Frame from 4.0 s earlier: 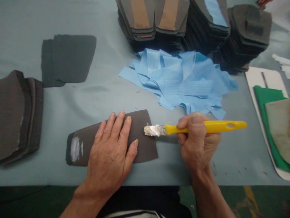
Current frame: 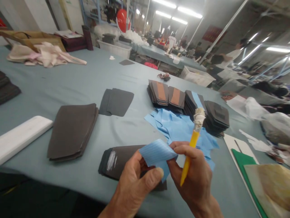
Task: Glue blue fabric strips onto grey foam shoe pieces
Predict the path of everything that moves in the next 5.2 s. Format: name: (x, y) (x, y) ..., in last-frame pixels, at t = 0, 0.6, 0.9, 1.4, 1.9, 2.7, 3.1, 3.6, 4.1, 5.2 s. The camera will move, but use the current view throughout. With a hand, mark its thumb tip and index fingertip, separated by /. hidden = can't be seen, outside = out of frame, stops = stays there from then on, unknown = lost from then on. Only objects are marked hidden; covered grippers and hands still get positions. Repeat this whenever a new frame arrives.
yellow-handled glue brush: (193, 145) (198, 181) (171, 160) (145, 151) (133, 150) (131, 148) stops
blue ribbed fabric strip: (159, 154) (152, 168) (151, 171) (134, 171) (129, 170) (131, 166) stops
left hand: (161, 166)/(160, 150) (147, 169)/(146, 171) (143, 175)/(141, 179) (126, 177)/(129, 177) (122, 190)/(126, 181) (114, 185)/(119, 176) (107, 182)/(112, 179) (106, 179)/(108, 170) (104, 177)/(105, 164) (105, 178)/(110, 168)
right hand: (169, 151)/(172, 153) (178, 189)/(182, 194) (155, 171)/(161, 166) (132, 158)/(138, 157) (123, 160)/(128, 157) (124, 159)/(125, 158) stops

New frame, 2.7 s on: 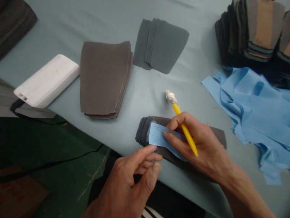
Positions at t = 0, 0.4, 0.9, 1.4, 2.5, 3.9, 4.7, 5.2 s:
left hand: (157, 162)/(159, 149) (148, 155)/(152, 151) (145, 149)/(148, 142) (141, 145)/(143, 133) (144, 148)/(149, 139) (146, 147)/(151, 138) (140, 147)/(143, 132) (133, 140)/(138, 130)

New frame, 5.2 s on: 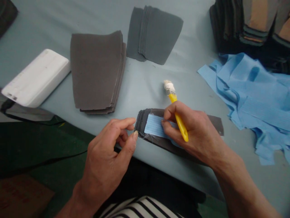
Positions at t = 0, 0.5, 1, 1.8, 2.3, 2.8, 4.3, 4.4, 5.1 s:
yellow-handled glue brush: (176, 111) (176, 111) (177, 111) (177, 110) (177, 109) (177, 109) (177, 110) (178, 109) (213, 119)
left hand: (131, 133)/(136, 122) (151, 145)/(156, 132) (153, 146)/(156, 131) (152, 145)/(156, 131) (151, 145)/(157, 131) (149, 141)/(154, 130) (148, 127)/(152, 118) (149, 127)/(152, 118) (149, 127)/(150, 115)
right hand: (168, 123)/(167, 123) (167, 123)/(167, 123) (166, 122)/(167, 122) (167, 122)/(168, 122) (166, 122)/(169, 121) (167, 122)/(168, 122) (167, 122)/(168, 122) (167, 122)/(168, 121) (194, 128)/(200, 128)

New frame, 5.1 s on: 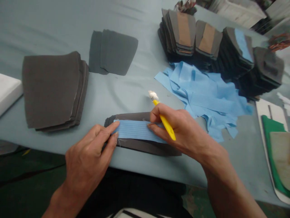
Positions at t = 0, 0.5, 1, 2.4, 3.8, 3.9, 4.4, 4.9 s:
yellow-handled glue brush: (163, 116) (206, 106) (194, 115) (214, 115) (175, 112) stops
blue ribbed fabric strip: (147, 131) (154, 127) (150, 129) (145, 130) stops
left hand: (115, 134)/(117, 122) (117, 133)/(116, 120) (118, 133)/(117, 120) (116, 133)/(116, 121) (102, 132)/(99, 119) (104, 132)/(104, 118) (147, 115)/(140, 98) (145, 116)/(140, 98)
right hand: (151, 127)/(154, 126) (183, 116)/(188, 115) (181, 123)/(184, 122) (189, 123)/(195, 127) (164, 116)/(162, 120) stops

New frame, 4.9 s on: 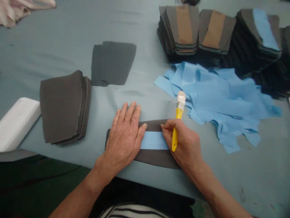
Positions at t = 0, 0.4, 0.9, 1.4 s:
yellow-handled glue brush: (178, 121) (173, 120) (169, 119) (236, 166)
left hand: (144, 126)/(140, 107) (142, 125)/(143, 110) (143, 126)/(143, 117) (143, 125)/(142, 119)
right hand: (165, 127)/(165, 130) (164, 126)/(161, 128) (157, 122)/(160, 124) (219, 160)/(210, 163)

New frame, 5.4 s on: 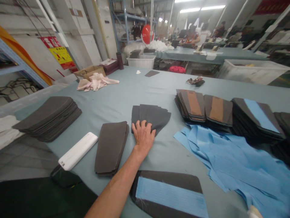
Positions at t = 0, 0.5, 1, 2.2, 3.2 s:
yellow-handled glue brush: hidden hidden outside outside (234, 213)
thin dark grey fabric piece: (156, 119) (157, 122) (194, 163) outside outside
left hand: (154, 130)/(150, 125) (147, 111)/(149, 108) (172, 132)/(171, 122) (152, 208)/(151, 172) (150, 181)/(146, 172)

